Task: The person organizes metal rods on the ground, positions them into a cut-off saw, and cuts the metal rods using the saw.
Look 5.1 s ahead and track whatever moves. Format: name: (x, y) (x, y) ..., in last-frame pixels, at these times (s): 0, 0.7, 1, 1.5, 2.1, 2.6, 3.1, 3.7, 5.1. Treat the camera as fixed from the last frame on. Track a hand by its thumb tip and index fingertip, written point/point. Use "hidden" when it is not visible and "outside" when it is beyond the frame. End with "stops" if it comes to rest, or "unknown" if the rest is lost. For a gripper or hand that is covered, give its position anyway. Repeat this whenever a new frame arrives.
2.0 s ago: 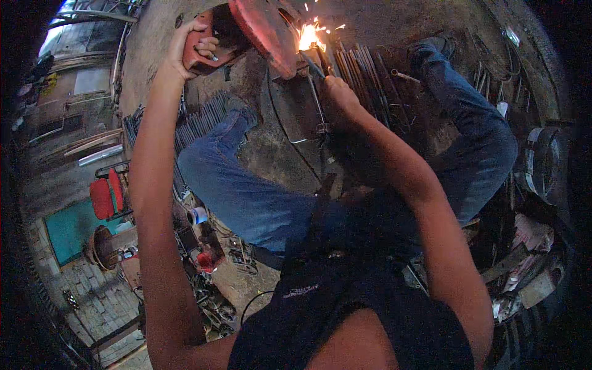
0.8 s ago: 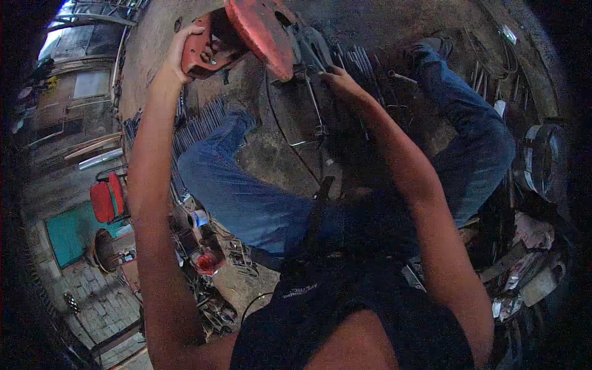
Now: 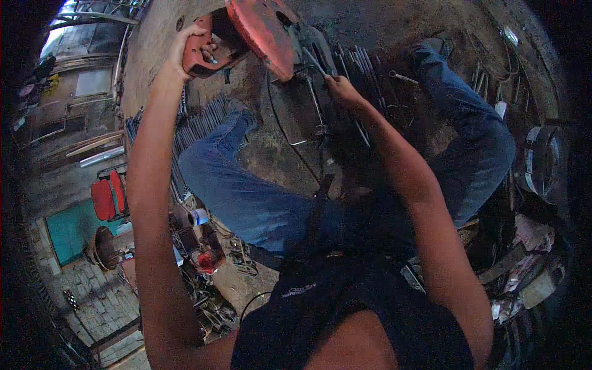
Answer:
small bunch of metal rods: (326, 75) (318, 74) (318, 75) (316, 76) (313, 77) (318, 75) stops
right hand: (324, 76)/(327, 87) (324, 89)/(327, 90) (327, 86)/(327, 85) (318, 87)/(321, 87) (313, 85)/(317, 90) (325, 90)/(328, 89) (325, 93)/(323, 83) (323, 77)/(319, 79) (324, 90)/(326, 89)

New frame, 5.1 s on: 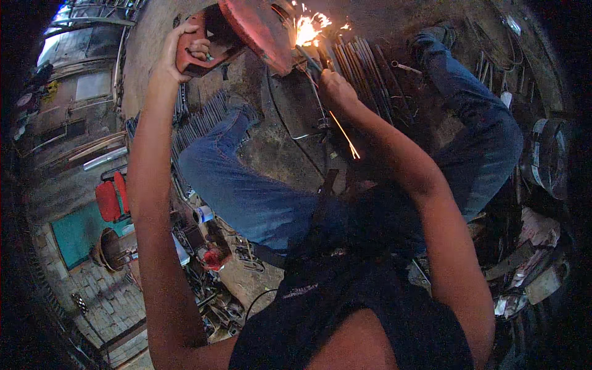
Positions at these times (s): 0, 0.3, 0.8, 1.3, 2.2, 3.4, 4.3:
right hand: (324, 83)/(327, 81) (325, 82)/(328, 81) (325, 81)/(328, 82) (315, 81)/(315, 81) (320, 72)/(320, 84) (324, 82)/(325, 78) (319, 83)/(320, 79)

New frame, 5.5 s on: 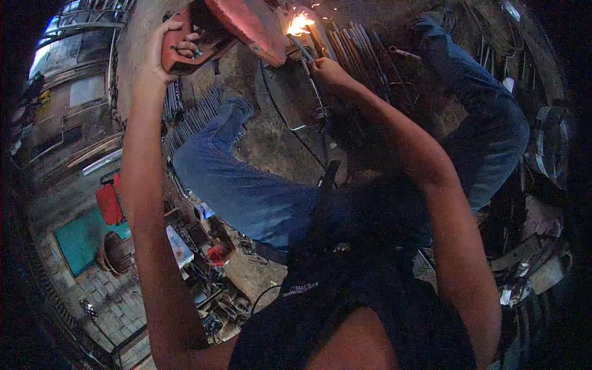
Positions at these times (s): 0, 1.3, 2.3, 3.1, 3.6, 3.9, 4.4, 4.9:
left hand: (181, 25)/(194, 29) (181, 23)/(192, 26) (182, 25)/(191, 27) (182, 25)/(193, 34) (183, 24)/(183, 36) (182, 25)/(186, 34) stops
right hand: (307, 67)/(314, 74) (310, 63)/(312, 65) (319, 61)/(325, 70) (319, 67)/(323, 68) (313, 70)/(316, 69) (301, 63)/(308, 73) (306, 68)/(312, 77) (319, 72)/(319, 73)

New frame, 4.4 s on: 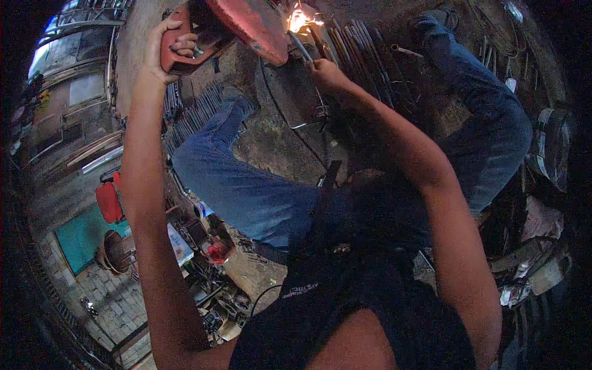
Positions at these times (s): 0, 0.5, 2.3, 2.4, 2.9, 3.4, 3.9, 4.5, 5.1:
small bunch of metal rods: (309, 59) (314, 57) (326, 57) (321, 63) (315, 64) (318, 58) (318, 57) (312, 62) (319, 58)
left hand: (179, 21)/(184, 32) (180, 22)/(186, 30) (181, 21)/(188, 21) (181, 19)/(189, 20) (181, 23)/(188, 28) (180, 21)/(181, 34) stops
right hand: (307, 65)/(313, 75) (320, 70)/(321, 71) (326, 61)/(321, 66) (322, 65)/(321, 77) (313, 69)/(320, 80) (327, 74)/(329, 74) (326, 76)/(330, 73) (305, 71)/(316, 78) (326, 76)/(329, 73)

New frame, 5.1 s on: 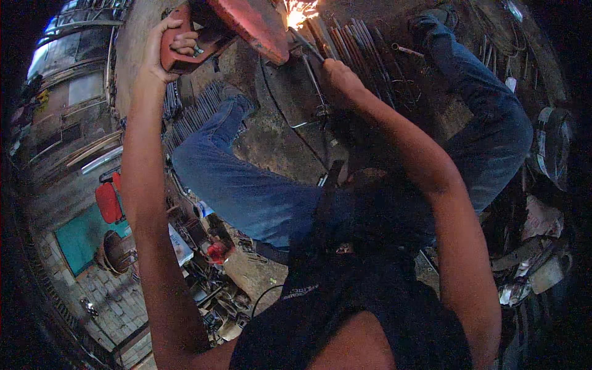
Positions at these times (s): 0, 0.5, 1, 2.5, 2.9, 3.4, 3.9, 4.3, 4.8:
small bunch of metal rods: (320, 56) (320, 57) (337, 50) hidden hidden hidden hidden hidden hidden
small bunch of metal rods: hidden hidden hidden (360, 54) (346, 47) (333, 51) (320, 56) (312, 55) (313, 58)
left hand: (181, 21)/(179, 34) (181, 21)/(180, 32) (182, 18)/(197, 21) (183, 18)/(193, 22) (183, 18)/(194, 22) (181, 21)/(191, 22) (180, 22)/(191, 23) (180, 23)/(181, 34) (182, 22)/(178, 37)
right hand: (326, 75)/(329, 72) (330, 74)/(331, 73) (338, 58)/(339, 59) (354, 63)/(365, 66) (343, 50)/(349, 52) (330, 52)/(334, 63) (317, 59)/(327, 68) (315, 72)/(321, 74) (318, 76)/(321, 74)

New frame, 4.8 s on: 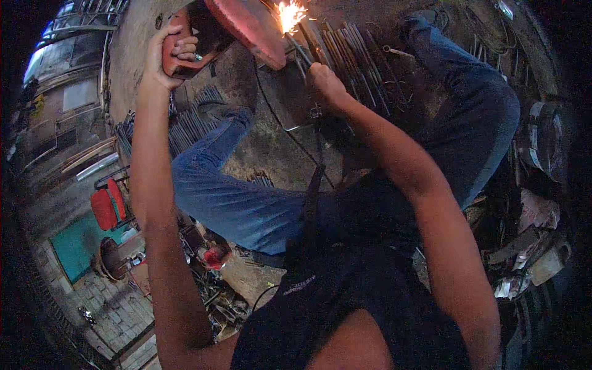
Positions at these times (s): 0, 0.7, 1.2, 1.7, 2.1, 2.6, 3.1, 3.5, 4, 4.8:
small bunch of metal rods: (307, 61) (306, 68) (307, 67) (307, 68) (306, 69) (307, 70) (320, 62) (316, 61) (305, 62) (306, 61)
left hand: (180, 26)/(176, 40) (179, 25)/(178, 37) (180, 25)/(177, 39) (182, 23)/(178, 39) (181, 24)/(176, 38) (179, 26)/(185, 34) (178, 25)/(192, 27) (179, 26)/(189, 27) (178, 26)/(187, 29) (180, 26)/(181, 39)
right hand: (312, 79)/(315, 76) (311, 88)/(314, 79) (314, 83)/(313, 81) (310, 86)/(314, 80) (311, 86)/(314, 81) (309, 84)/(311, 78) (321, 65)/(318, 71) (316, 62)/(321, 77) (307, 64)/(314, 75) (311, 76)/(313, 74)

